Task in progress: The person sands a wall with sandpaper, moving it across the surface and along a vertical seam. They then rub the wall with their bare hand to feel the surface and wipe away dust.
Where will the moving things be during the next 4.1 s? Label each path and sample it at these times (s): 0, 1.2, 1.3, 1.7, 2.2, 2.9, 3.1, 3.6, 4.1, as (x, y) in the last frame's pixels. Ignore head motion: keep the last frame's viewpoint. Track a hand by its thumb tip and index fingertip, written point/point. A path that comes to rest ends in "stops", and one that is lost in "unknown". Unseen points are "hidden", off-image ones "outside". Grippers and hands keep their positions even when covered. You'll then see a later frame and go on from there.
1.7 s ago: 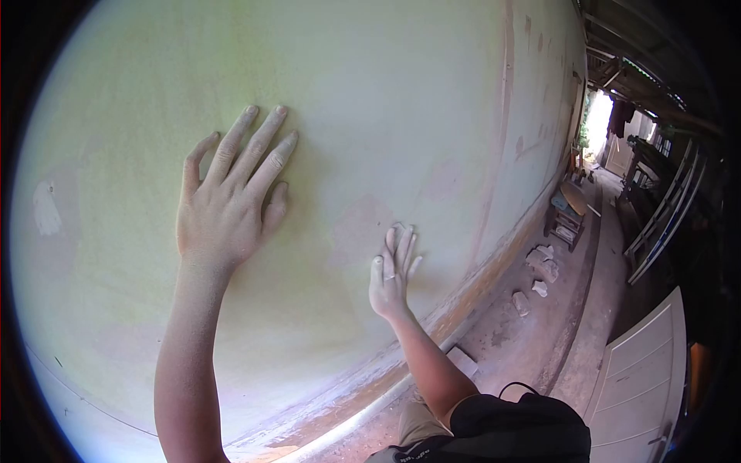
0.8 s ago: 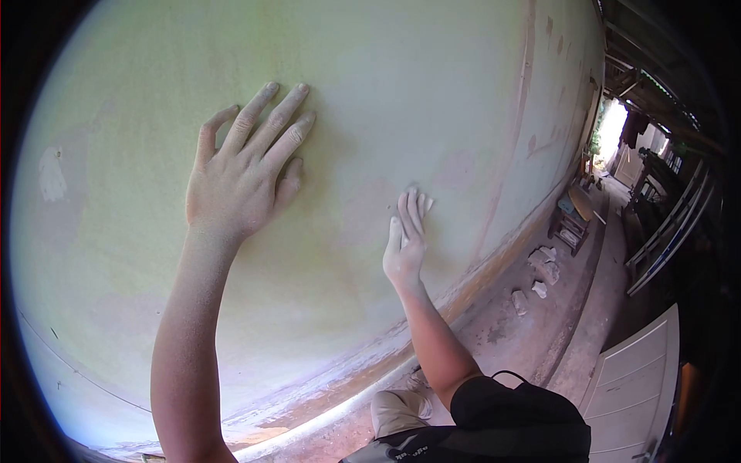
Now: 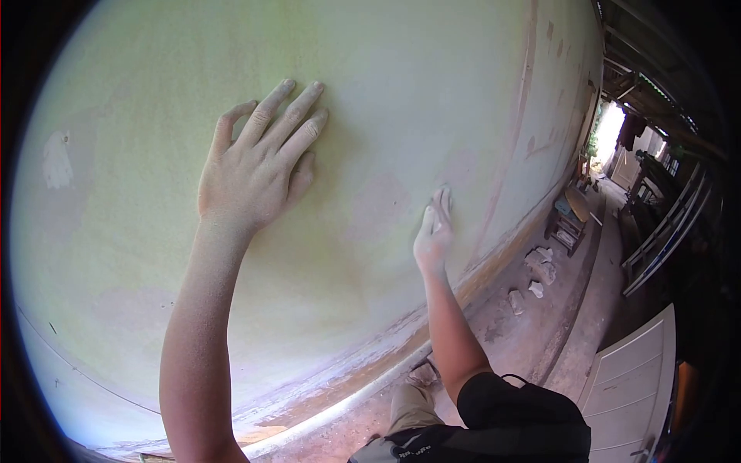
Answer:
piece of sandpaper: (441, 199) (428, 203) (444, 187) (444, 186) (448, 191) (401, 236) (441, 201) (435, 206) (418, 210)
left hand: (300, 151)/(314, 112) (307, 158)/(317, 121) (304, 159)/(314, 123) (303, 160)/(313, 126) (305, 158)/(312, 129) (301, 155)/(309, 131) (299, 155)/(307, 133) (298, 171)/(306, 133) (299, 214)/(305, 172)
right hand: (427, 209)/(434, 190) (411, 216)/(416, 196) (430, 194)/(436, 177) (427, 193)/(432, 176) (429, 196)/(436, 183) (385, 242)/(392, 225) (420, 205)/(427, 194) (420, 207)/(421, 196) (405, 216)/(408, 204)

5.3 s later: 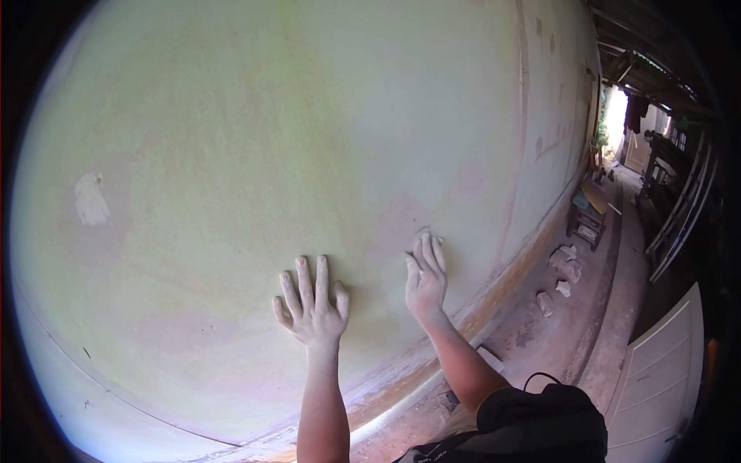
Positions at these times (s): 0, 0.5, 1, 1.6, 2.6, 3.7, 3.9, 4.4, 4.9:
piece of sandpaper: (428, 243) (420, 232) (427, 226) (453, 207) (437, 209) (457, 189) (483, 179) (478, 193) (481, 194)
left hand: (331, 281)/(316, 257) (332, 289)/(316, 267) (329, 291)/(310, 269) (333, 290)/(320, 267) (371, 272)/(320, 256) (371, 282)/(319, 261) (362, 292)/(316, 266) (365, 277)/(316, 249) (359, 296)/(315, 256)
right hand: (410, 258)/(416, 242) (400, 253)/(406, 237) (408, 249)/(409, 234) (437, 222)/(439, 210) (415, 229)/(415, 207) (442, 211)/(439, 193) (472, 184)/(473, 175) (462, 199)/(466, 188) (470, 198)/(468, 194)

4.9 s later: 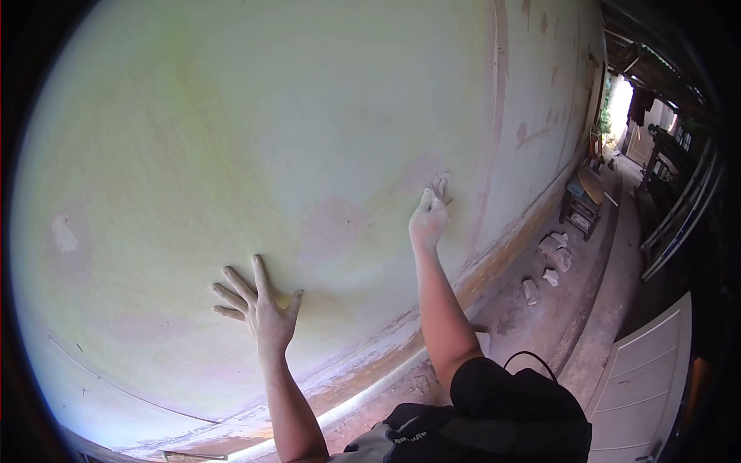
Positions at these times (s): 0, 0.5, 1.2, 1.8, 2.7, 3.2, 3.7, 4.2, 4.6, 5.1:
piece of sandpaper: (440, 188) (449, 188) (414, 203) (408, 208) (411, 193) (339, 152) (419, 51) (394, 61) (334, 110) (363, 89)
left hand: (297, 294)/(251, 258) (299, 300)/(254, 261) (306, 290)/(252, 259) (306, 291)/(253, 259) (292, 315)/(267, 275) (231, 271)/(180, 244) (197, 179)/(175, 133) (178, 116)/(167, 62) (199, 117)/(197, 65) (200, 126)/(202, 79)
right hand: (425, 193)/(427, 187) (434, 193)/(435, 187) (392, 218)/(398, 203) (388, 227)/(395, 209) (379, 194)/(405, 171) (291, 177)/(323, 130) (398, 51)/(421, 26) (374, 77)/(375, 39) (316, 153)/(295, 115) (337, 112)/(351, 70)

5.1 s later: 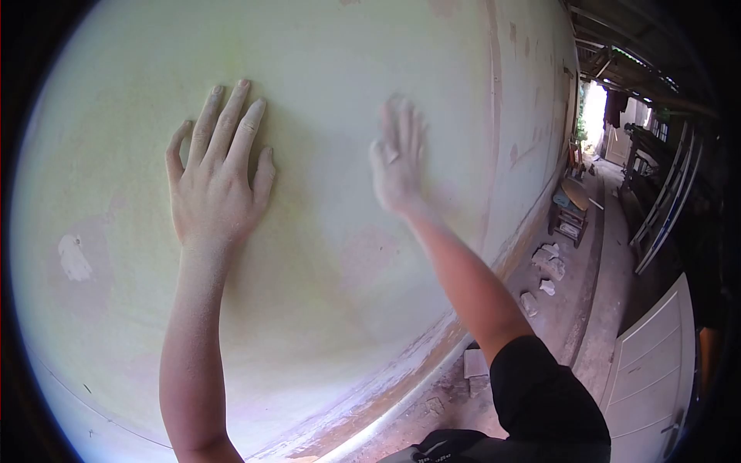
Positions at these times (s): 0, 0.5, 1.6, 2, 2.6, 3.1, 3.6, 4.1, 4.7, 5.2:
piece of sandpaper: (397, 124) (444, 88) (458, 89) (409, 145) (404, 165) (447, 102) (471, 88) (441, 108) (421, 141) (413, 137)
left hand: (251, 150)/(256, 100) (249, 202)/(254, 152) (293, 163)/(291, 129) (296, 169)/(296, 132) (301, 169)/(296, 135) (297, 170)/(294, 139) (294, 170)/(292, 141) (294, 170)/(291, 143) (293, 180)/(291, 153) (294, 176)/(290, 153)
right hand: (373, 145)/(386, 105) (424, 85)/(440, 65) (443, 87)/(456, 70) (386, 167)/(396, 130) (385, 184)/(394, 148) (426, 105)/(446, 86) (452, 84)/(466, 70) (424, 113)/(437, 87) (396, 141)/(423, 118) (397, 153)/(412, 119)

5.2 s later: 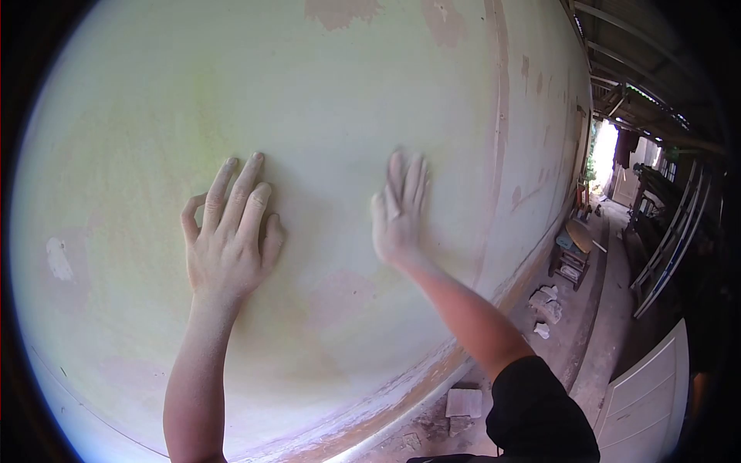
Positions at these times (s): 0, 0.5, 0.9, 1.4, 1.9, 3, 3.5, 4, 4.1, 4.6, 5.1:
piece of sandpaper: (399, 179) (459, 136) (430, 180) (401, 234) (450, 178) (484, 180) (414, 210) (383, 249) (412, 218) (395, 225) (464, 143)
left hand: (262, 215)/(258, 192) (258, 219)/(257, 193) (271, 233)/(268, 207) (314, 250)/(319, 224) (329, 254)/(332, 230) (301, 257)/(292, 232) (258, 302)/(243, 283) (305, 276)/(297, 235) (305, 276)/(295, 237) (308, 274)/(300, 237) (311, 275)/(299, 247)
right hand: (380, 196)/(400, 159) (444, 130)/(465, 119) (411, 186)/(428, 156) (378, 245)/(403, 209) (430, 178)/(457, 161) (466, 175)/(481, 167) (392, 218)/(415, 189) (362, 260)/(387, 226) (388, 227)/(410, 196) (368, 237)/(397, 203) (451, 141)/(470, 129)

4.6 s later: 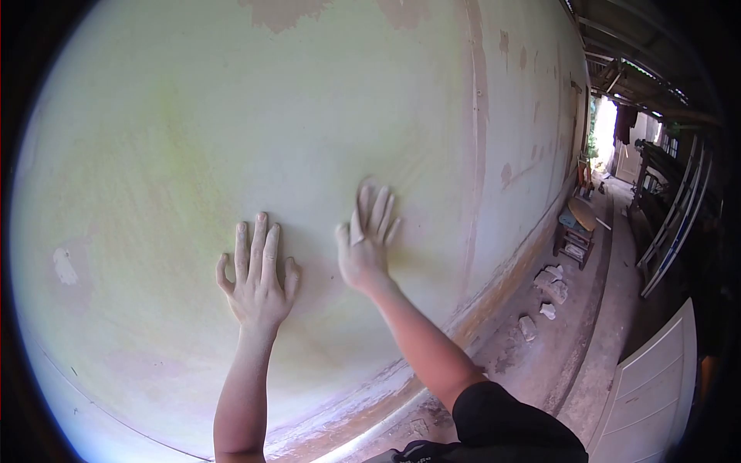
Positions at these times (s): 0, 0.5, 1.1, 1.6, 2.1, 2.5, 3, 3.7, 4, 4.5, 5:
piece of sandpaper: (366, 208) (436, 122) (444, 122) (401, 228) (366, 285) (377, 302) (403, 350) (369, 322) (420, 310) (408, 321) (406, 314)
left hand: (281, 261)/(270, 226) (285, 261)/(271, 235) (271, 279)/(259, 258) (257, 311)/(248, 286) (259, 314)/(253, 289) (263, 342)/(264, 324) (282, 347)/(281, 345) (327, 317)/(327, 309) (337, 312)/(340, 304) (338, 317)/(340, 311) (342, 318)/(342, 312)
right hand: (341, 222)/(367, 187) (421, 122)/(442, 108) (423, 120)/(441, 106) (379, 238)/(394, 210) (353, 293)/(376, 268) (385, 304)/(387, 293) (401, 359)/(410, 350) (348, 329)/(370, 311) (416, 303)/(427, 297) (396, 318)/(411, 307) (397, 308)/(415, 301)

